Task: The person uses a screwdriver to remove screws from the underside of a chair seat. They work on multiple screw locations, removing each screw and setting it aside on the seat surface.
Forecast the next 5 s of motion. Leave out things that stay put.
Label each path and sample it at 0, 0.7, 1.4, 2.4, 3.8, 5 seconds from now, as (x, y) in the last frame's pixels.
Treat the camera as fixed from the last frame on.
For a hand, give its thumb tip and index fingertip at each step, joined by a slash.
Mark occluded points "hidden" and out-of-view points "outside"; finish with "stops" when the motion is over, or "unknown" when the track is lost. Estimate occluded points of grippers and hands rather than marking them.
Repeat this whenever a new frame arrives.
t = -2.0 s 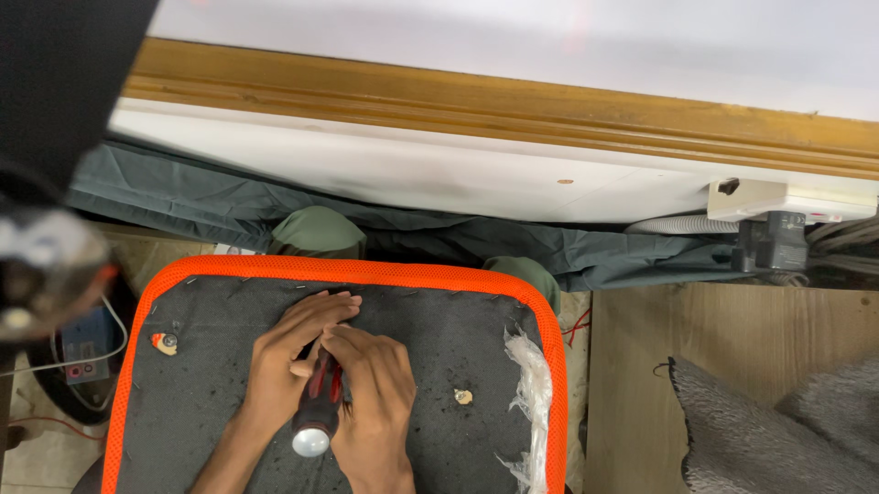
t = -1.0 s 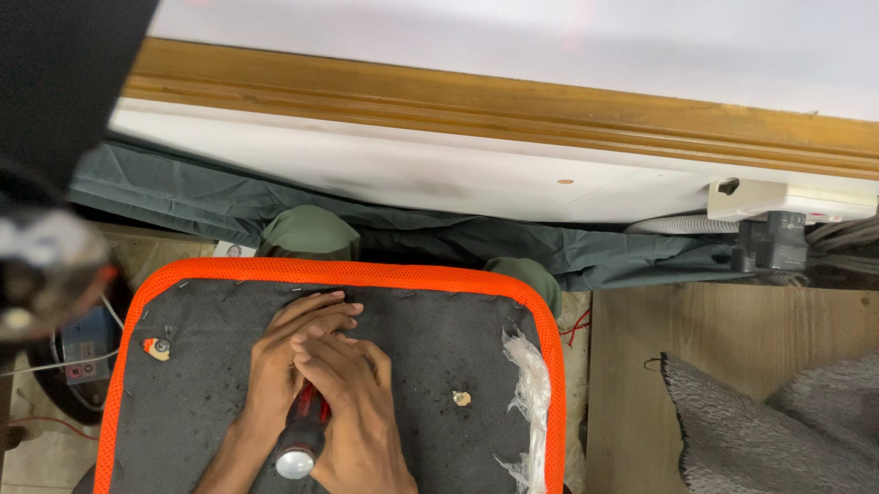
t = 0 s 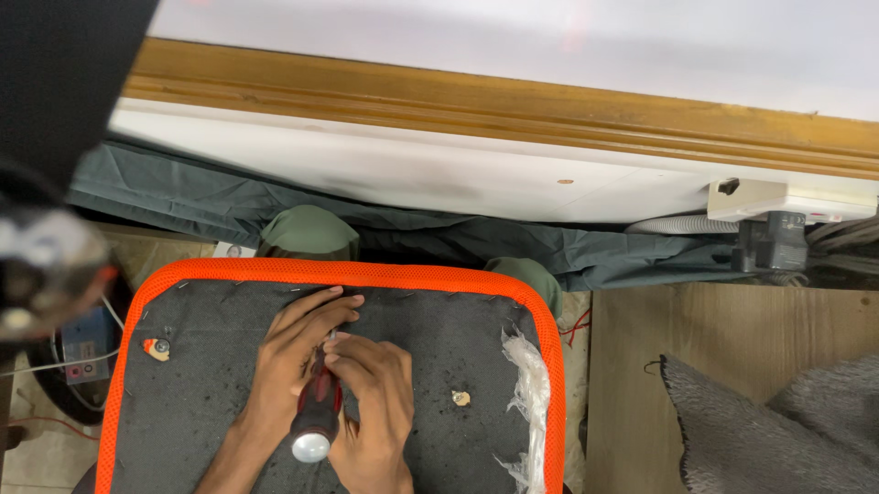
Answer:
red and black screwdriver: (320, 402) (336, 411) (341, 404) (363, 411) (325, 406) (357, 400)
right hand: (306, 375)/(332, 354) (314, 385)/(329, 342) (325, 377)/(339, 339) (344, 376)/(345, 350) (314, 374)/(325, 347) (330, 368)/(352, 344)

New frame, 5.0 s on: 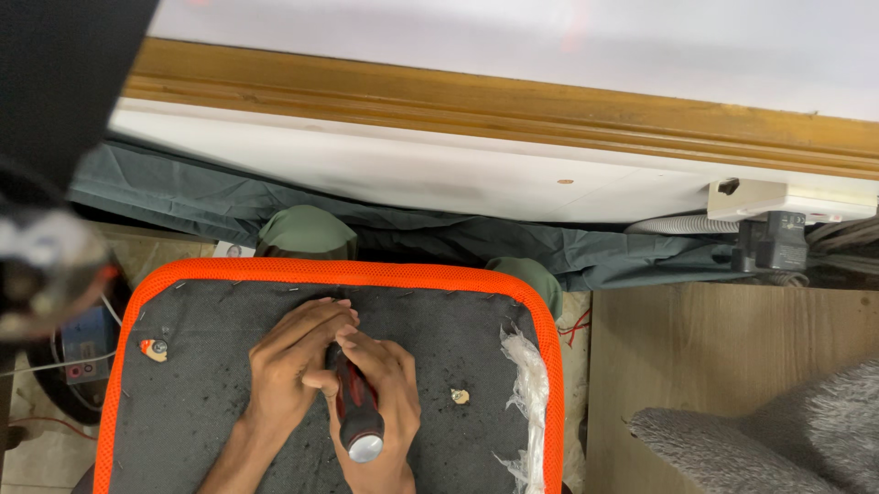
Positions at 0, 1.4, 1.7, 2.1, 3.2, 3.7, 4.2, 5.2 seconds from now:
red and black screwdriver: (354, 401) (290, 391) (258, 383) (210, 385) (184, 382) (192, 387) (200, 397) (151, 408)
black chair seat with orange trim: (330, 391) (290, 389) (277, 387) (270, 384) stops
left hand: (340, 329)/(349, 317) (268, 329)/(274, 312) (243, 326)/(249, 310) (228, 344)/(229, 311) (209, 340)/(220, 319) (230, 335)/(228, 317) (222, 337)/(230, 318) (216, 338)/(228, 340)
right hand: (328, 369)/(349, 345) (254, 366)/(281, 342) (234, 365)/(249, 339) (175, 373)/(218, 351) (182, 380)/(204, 349) (195, 401)/(192, 347) (192, 391)/(196, 356) (193, 390)/(166, 365)

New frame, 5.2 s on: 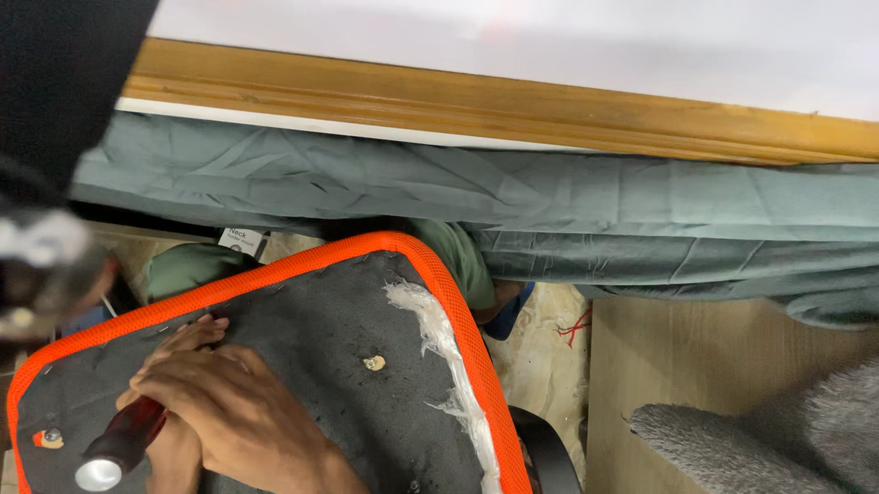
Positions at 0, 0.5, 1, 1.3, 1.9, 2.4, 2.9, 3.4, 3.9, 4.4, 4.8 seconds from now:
red and black screwdriver: (133, 429) (152, 421) (176, 425) (192, 427) (210, 424) (207, 427) (214, 424) (196, 435) (205, 435) (218, 432) (223, 431)
left hand: (203, 353)/(216, 354) (214, 338)/(220, 332) (228, 356)/(229, 335) (227, 350)/(230, 329) (217, 352)/(218, 345) (221, 358)/(223, 339) (222, 358)/(221, 340) (227, 356)/(228, 338) (222, 363)/(226, 342) (231, 361)/(230, 344) (229, 356)/(228, 338)
right hand: (178, 409)/(147, 386) (190, 411)/(175, 382) (199, 399)/(179, 381) (209, 404)/(186, 380) (205, 400)/(208, 378) (183, 412)/(201, 383) (185, 408)/(213, 379) (182, 408)/(195, 380) (185, 416)/(194, 381) (189, 409)/(204, 387) (192, 411)/(208, 387)

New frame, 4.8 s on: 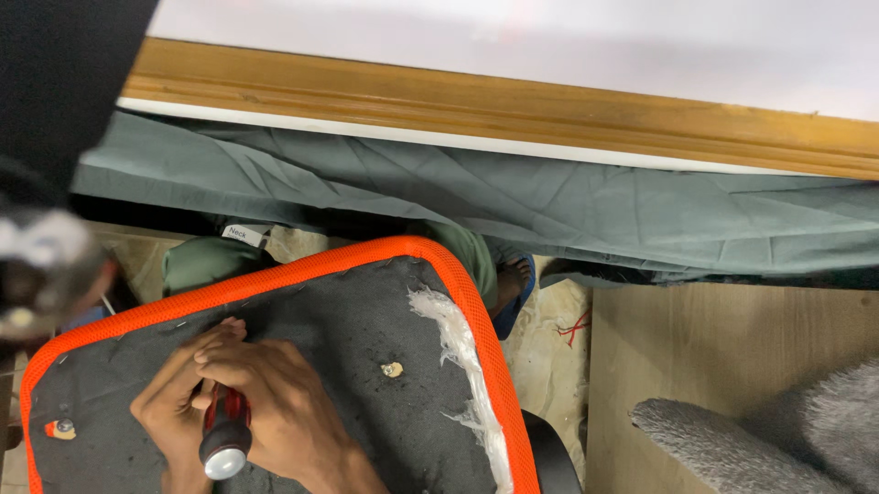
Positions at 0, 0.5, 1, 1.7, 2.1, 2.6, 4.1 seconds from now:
red and black screwdriver: (227, 423) (236, 418) (241, 416) (238, 430) (285, 412) (242, 433) (290, 444)
black chair seat with orange trim: (275, 395) (275, 395) (274, 394) (289, 394) (302, 392) (314, 393) (322, 398)
left hand: (232, 349)/(231, 330) (231, 346)/(234, 332) (234, 345)/(233, 330) (254, 351)/(260, 334) (277, 348)/(280, 324) (292, 348)/(289, 328) (316, 357)/(325, 336)
right hand: (196, 403)/(211, 378) (205, 401)/(217, 373) (214, 398)/(221, 372) (209, 400)/(219, 374) (244, 389)/(257, 367) (254, 391)/(255, 360) (274, 403)/(278, 370)

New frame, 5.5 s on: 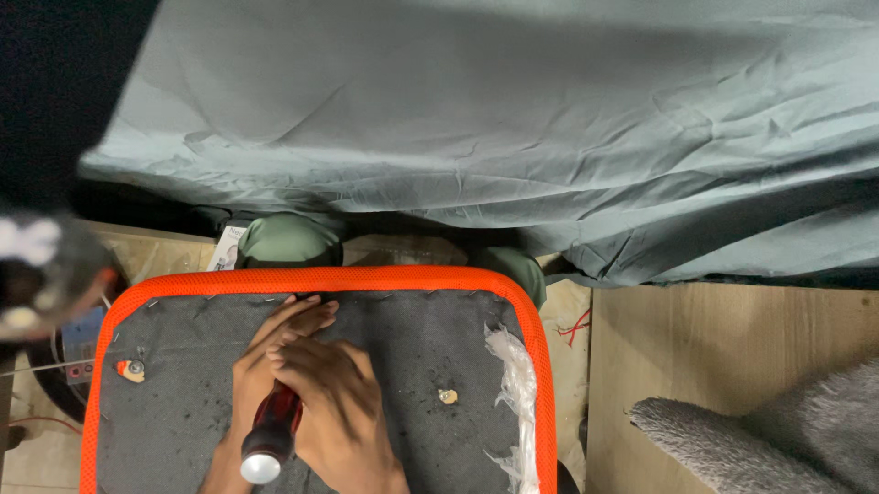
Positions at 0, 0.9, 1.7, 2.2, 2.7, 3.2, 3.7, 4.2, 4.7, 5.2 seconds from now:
red and black screwdriver: (275, 424) (271, 426) (293, 423) (268, 426) (297, 422) (304, 424) (289, 427) (304, 421) (282, 418) (256, 425)
left hand: (327, 351)/(332, 317) (307, 344)/(304, 330) (301, 337)/(301, 319) (282, 338)/(284, 325) (289, 338)/(305, 319) (295, 336)/(307, 321) (312, 342)/(315, 323) (310, 334)/(314, 320) (326, 354)/(331, 322) (321, 343)/(324, 325)
right hand: (281, 388)/(281, 366) (281, 384)/(284, 365) (283, 381)/(289, 362) (257, 382)/(263, 352) (277, 386)/(286, 352) (282, 386)/(292, 356) (266, 401)/(279, 355) (282, 388)/(292, 354) (308, 378)/(302, 356) (286, 375)/(281, 351)

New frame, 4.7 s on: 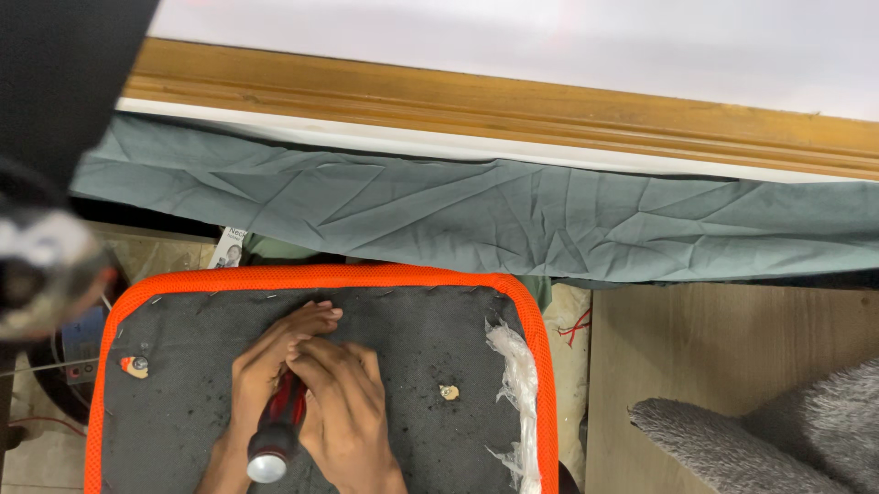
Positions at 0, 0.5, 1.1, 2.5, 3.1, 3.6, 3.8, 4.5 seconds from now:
red and black screwdriver: (280, 420) (254, 427) (275, 427) (326, 431) (299, 429) (289, 434) (307, 429) (290, 432)
left hand: (324, 355)/(328, 324) (319, 345)/(322, 327) (304, 339)/(312, 325) (322, 348)/(322, 324) (308, 338)/(306, 327) (309, 344)/(317, 327) (310, 337)/(311, 324) (312, 339)/(319, 329)
right hand: (306, 380)/(299, 358) (285, 377)/(279, 353) (287, 378)/(296, 352) (306, 387)/(318, 356) (304, 380)/(311, 352) (303, 383)/(295, 354) (308, 382)/(309, 358) (304, 388)/(299, 352)

